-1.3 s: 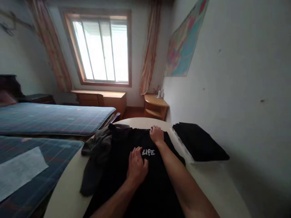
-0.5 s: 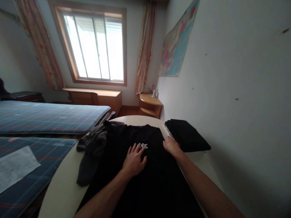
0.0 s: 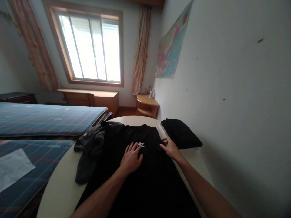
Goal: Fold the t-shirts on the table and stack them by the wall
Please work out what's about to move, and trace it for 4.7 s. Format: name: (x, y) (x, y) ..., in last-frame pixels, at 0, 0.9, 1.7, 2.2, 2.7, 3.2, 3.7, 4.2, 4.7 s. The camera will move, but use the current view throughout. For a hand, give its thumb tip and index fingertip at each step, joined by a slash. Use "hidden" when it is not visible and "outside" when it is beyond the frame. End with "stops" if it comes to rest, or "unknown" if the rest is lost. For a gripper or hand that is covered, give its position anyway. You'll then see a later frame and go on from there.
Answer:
black t-shirt with white and yellow print: (134, 168) (131, 171) (133, 183) (130, 179) (130, 177) (130, 173) stops
left hand: (141, 155)/(141, 146) (141, 155)/(149, 149) (145, 150)/(149, 150) (143, 148)/(145, 148) (139, 150)/(145, 148) (139, 149)/(144, 148) (140, 149)/(144, 147) stops
right hand: (161, 144)/(162, 141) (163, 184)/(165, 179) outside/(182, 208) unknown

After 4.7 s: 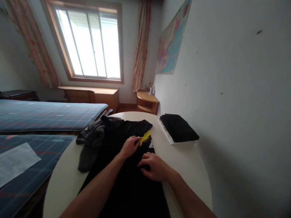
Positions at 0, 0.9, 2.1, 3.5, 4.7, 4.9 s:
black t-shirt with white and yellow print: (130, 165) (129, 164) (128, 157) (128, 157) (130, 161) (129, 161)
left hand: (140, 141)/(143, 139) (140, 142)/(141, 140) (139, 142)/(143, 139) (139, 143)/(142, 139) (140, 159)/(140, 160) (139, 159)/(139, 160)
right hand: (142, 170)/(138, 168) (140, 179)/(134, 177) (143, 122)/(143, 117) (144, 124)/(143, 122) (141, 136)/(138, 136) (141, 140)/(138, 140)

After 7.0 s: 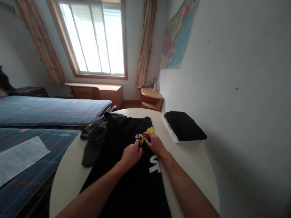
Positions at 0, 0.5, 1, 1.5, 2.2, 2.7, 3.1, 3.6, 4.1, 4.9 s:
black t-shirt with white and yellow print: (132, 160) (132, 160) (132, 161) (132, 161) (144, 154) (144, 155) (144, 154) (143, 154) (141, 155) (145, 156)
left hand: (141, 148)/(142, 144) (147, 161)/(146, 158) (145, 166)/(143, 163) (144, 170)/(146, 159) (159, 157)/(158, 145) (155, 173)/(159, 174) (157, 176)/(159, 176) (159, 179)/(160, 179) (127, 139)/(128, 134) (171, 217)/(187, 202)
right hand: (145, 138)/(143, 134) (145, 139)/(142, 136) (144, 140)/(142, 136) (141, 144)/(142, 135) (153, 136)/(153, 129) (156, 139)/(155, 134) (156, 141)/(154, 137) (153, 143)/(152, 137) (149, 148)/(151, 136) (156, 145)/(154, 138)

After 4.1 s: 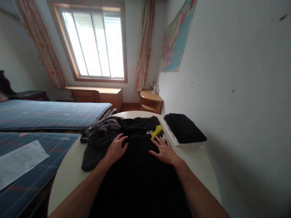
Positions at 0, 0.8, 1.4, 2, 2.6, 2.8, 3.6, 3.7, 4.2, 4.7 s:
black t-shirt with white and yellow print: (141, 159) (145, 159) (151, 160) (149, 158) (149, 158) (148, 158) (149, 156) (148, 156) (148, 154) (148, 153)
left hand: (127, 143)/(128, 137) outside/(189, 207) (168, 186)/(172, 179) (125, 136)/(126, 133) (123, 133)/(124, 133) (129, 137)/(130, 137) (126, 144)/(128, 141) (126, 143)/(127, 141) (127, 143)/(130, 141) (123, 139)/(127, 137)
right hand: (149, 151)/(151, 139) (156, 148)/(154, 140) (154, 144)/(155, 140) (146, 139)/(147, 135) (139, 145)/(142, 136) (140, 144)/(142, 136) (139, 129)/(139, 127) (142, 128)/(141, 126) (134, 124)/(138, 122) (133, 121)/(134, 119)

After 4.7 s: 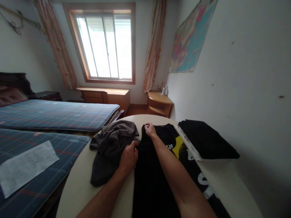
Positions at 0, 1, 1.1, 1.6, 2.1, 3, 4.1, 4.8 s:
black t-shirt with white and yellow print: (163, 166) (162, 165) (163, 165) (163, 167) (163, 170) (173, 172) (172, 173) (177, 183)
left hand: (135, 149)/(138, 146) (136, 148)/(138, 144) (136, 149)/(139, 143) (135, 147)/(139, 143) (140, 149)/(139, 146) (162, 163)/(164, 160) (158, 179)/(160, 159) (160, 216)/(160, 188)
right hand: (144, 126)/(145, 124) (145, 127)/(140, 125) (145, 128)/(139, 127) (144, 130)/(141, 128) (141, 137)/(142, 137) (153, 133)/(154, 130) (160, 154)/(160, 144) (177, 173)/(171, 160)

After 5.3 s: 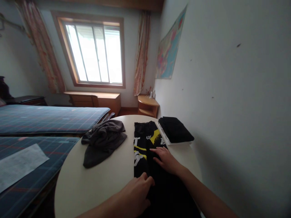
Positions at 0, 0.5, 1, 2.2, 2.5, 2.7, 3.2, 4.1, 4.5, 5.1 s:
black t-shirt with white and yellow print: (153, 163) (153, 164) (154, 162) (144, 148) (143, 146) stops
left hand: (144, 205)/(154, 187) (154, 197)/(163, 192) (137, 150)/(139, 146) (132, 138)/(133, 133) (127, 144)/(130, 141) (127, 146)/(131, 144) (128, 148)/(132, 146) (128, 149)/(132, 147) stops
right hand: (155, 159)/(150, 150) (149, 151)/(145, 151) (159, 152)/(157, 145) (147, 145)/(149, 139) (116, 188)/(120, 169) (114, 189)/(114, 177) (119, 193)/(118, 178) (129, 185)/(122, 185) (126, 181)/(121, 179) (128, 197)/(125, 192)

